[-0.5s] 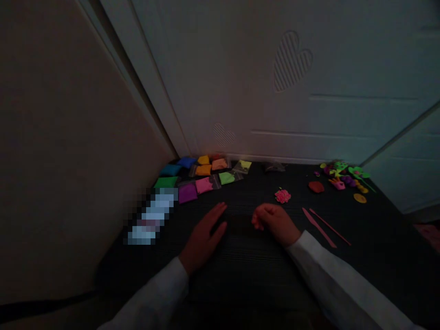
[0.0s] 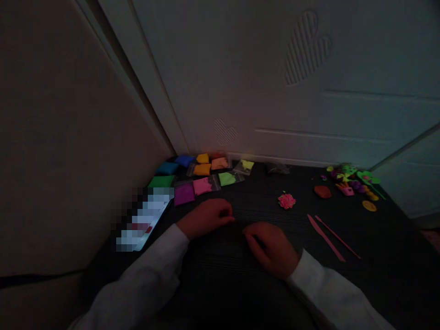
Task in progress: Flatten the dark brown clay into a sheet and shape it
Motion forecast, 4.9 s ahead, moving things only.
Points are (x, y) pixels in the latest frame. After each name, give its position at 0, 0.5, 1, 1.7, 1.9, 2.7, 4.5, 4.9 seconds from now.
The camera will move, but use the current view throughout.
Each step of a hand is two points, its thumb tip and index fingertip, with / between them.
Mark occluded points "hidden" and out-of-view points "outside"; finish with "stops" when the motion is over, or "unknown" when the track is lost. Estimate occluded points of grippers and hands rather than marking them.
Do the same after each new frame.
left hand: (235, 216)/(231, 214) (233, 224)/(228, 217) (233, 225)/(229, 216) (233, 225)/(230, 216) (233, 225)/(230, 215) (233, 225)/(230, 215) (233, 226)/(230, 215) (234, 229)/(228, 217)
right hand: (249, 240)/(241, 237) (224, 281)/(222, 255) (226, 280)/(220, 252) (223, 284)/(215, 251) (220, 281)/(214, 249) (217, 282)/(212, 251) unknown

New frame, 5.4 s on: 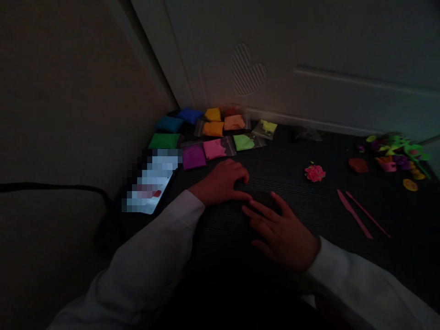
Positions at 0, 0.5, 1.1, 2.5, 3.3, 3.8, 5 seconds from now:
dark brown clay sheet: (263, 202) (263, 203) (261, 202) (259, 204) (264, 204) (265, 204) (252, 203)
left hand: (252, 200)/(245, 185) (253, 200)/(245, 185) (253, 199)/(246, 185) (241, 197)/(243, 179) (250, 199)/(242, 178) (250, 200)/(242, 177) (229, 218)/(248, 207)
right hand: (253, 244)/(246, 227) (252, 247)/(246, 230) (245, 251)/(242, 226) (230, 251)/(229, 224) (250, 247)/(248, 225) (256, 248)/(252, 227) (268, 230)/(254, 210)

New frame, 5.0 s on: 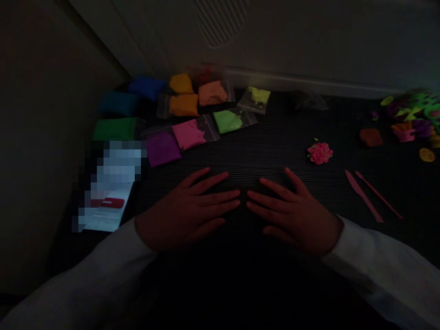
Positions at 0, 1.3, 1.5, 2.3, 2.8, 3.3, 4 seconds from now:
dark brown clay sheet: (245, 199) (256, 199) (259, 200) (257, 198) (256, 197) (249, 198) (247, 199)
left hand: (218, 220)/(240, 204) (230, 226)/(252, 204) (231, 229)/(252, 205) (232, 236)/(251, 197) (231, 240)/(250, 196) (229, 238)/(247, 198) (223, 232)/(244, 204)
right hand: (265, 230)/(247, 208) (280, 208)/(265, 189) (296, 190)/(282, 176) (279, 209)/(264, 188) (278, 210)/(262, 191) (265, 219)/(249, 201) (267, 226)/(250, 203)

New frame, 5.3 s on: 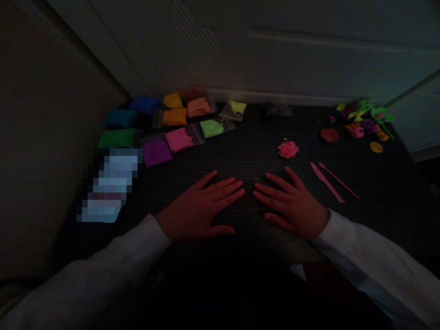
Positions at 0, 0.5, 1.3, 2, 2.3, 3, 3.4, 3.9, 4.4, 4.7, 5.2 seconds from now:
dark brown clay sheet: (249, 192) (259, 194) (253, 193) (250, 195) (247, 193) (235, 191) stops
left hand: (232, 233)/(246, 194) (241, 230)/(256, 198) (234, 233)/(252, 201) (229, 231)/(249, 201) (226, 229)/(246, 200) (208, 214)/(227, 193) (212, 216)/(229, 194) (214, 215)/(232, 196) (215, 220)/(234, 201) (214, 222)/(234, 201) (210, 214)/(230, 202)
right hand: (267, 217)/(254, 195) (280, 203)/(270, 178) (272, 221)/(257, 199) (268, 223)/(252, 203) (265, 219)/(249, 199) (258, 219)/(242, 201) (260, 219)/(243, 200) (257, 214)/(241, 197) (257, 217)/(238, 203) (258, 217)/(239, 205) (261, 209)/(241, 200)

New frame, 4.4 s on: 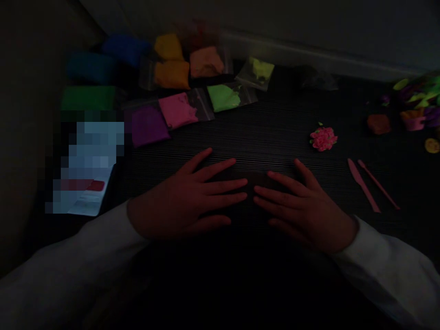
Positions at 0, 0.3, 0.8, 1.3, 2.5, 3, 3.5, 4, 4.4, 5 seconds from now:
left hand: (224, 221)/(249, 201) (223, 223)/(249, 201) (218, 213)/(244, 201) (222, 218)/(249, 203) (226, 227)/(253, 202) (229, 232)/(255, 203) (234, 228)/(257, 202) (233, 231)/(256, 202) (234, 231)/(258, 199) (231, 229)/(255, 194)
right hand: (274, 220)/(254, 203) (275, 219)/(254, 205) (279, 211)/(257, 199) (276, 217)/(255, 202) (278, 217)/(257, 202) (280, 214)/(258, 205) (282, 214)/(261, 202) (283, 213)/(261, 202) (284, 212)/(261, 200) (285, 212)/(262, 198)

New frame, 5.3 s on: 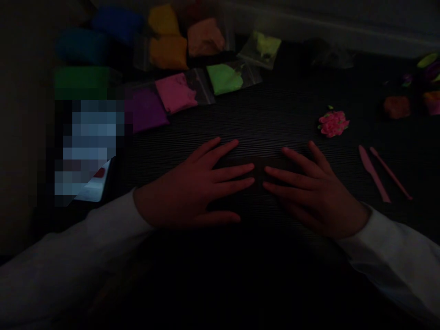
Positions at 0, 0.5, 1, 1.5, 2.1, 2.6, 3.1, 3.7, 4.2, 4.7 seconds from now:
dark brown clay sheet: (259, 172) (256, 172) (255, 172) (252, 170) (251, 171) (249, 173) (246, 173) (247, 173) stops
left hand: (232, 217)/(257, 185) (229, 212)/(254, 188) (228, 212)/(252, 188) (226, 210)/(248, 182) (218, 204)/(241, 180) (218, 208)/(238, 184) (207, 202)/(230, 185) (209, 208)/(237, 188) (207, 216)/(235, 196) (215, 216)/(239, 195)
right hand: (285, 201)/(264, 188) (280, 203)/(259, 183) (278, 205)/(261, 186) (272, 203)/(252, 186) (278, 201)/(259, 181) (277, 203)/(259, 186) stops

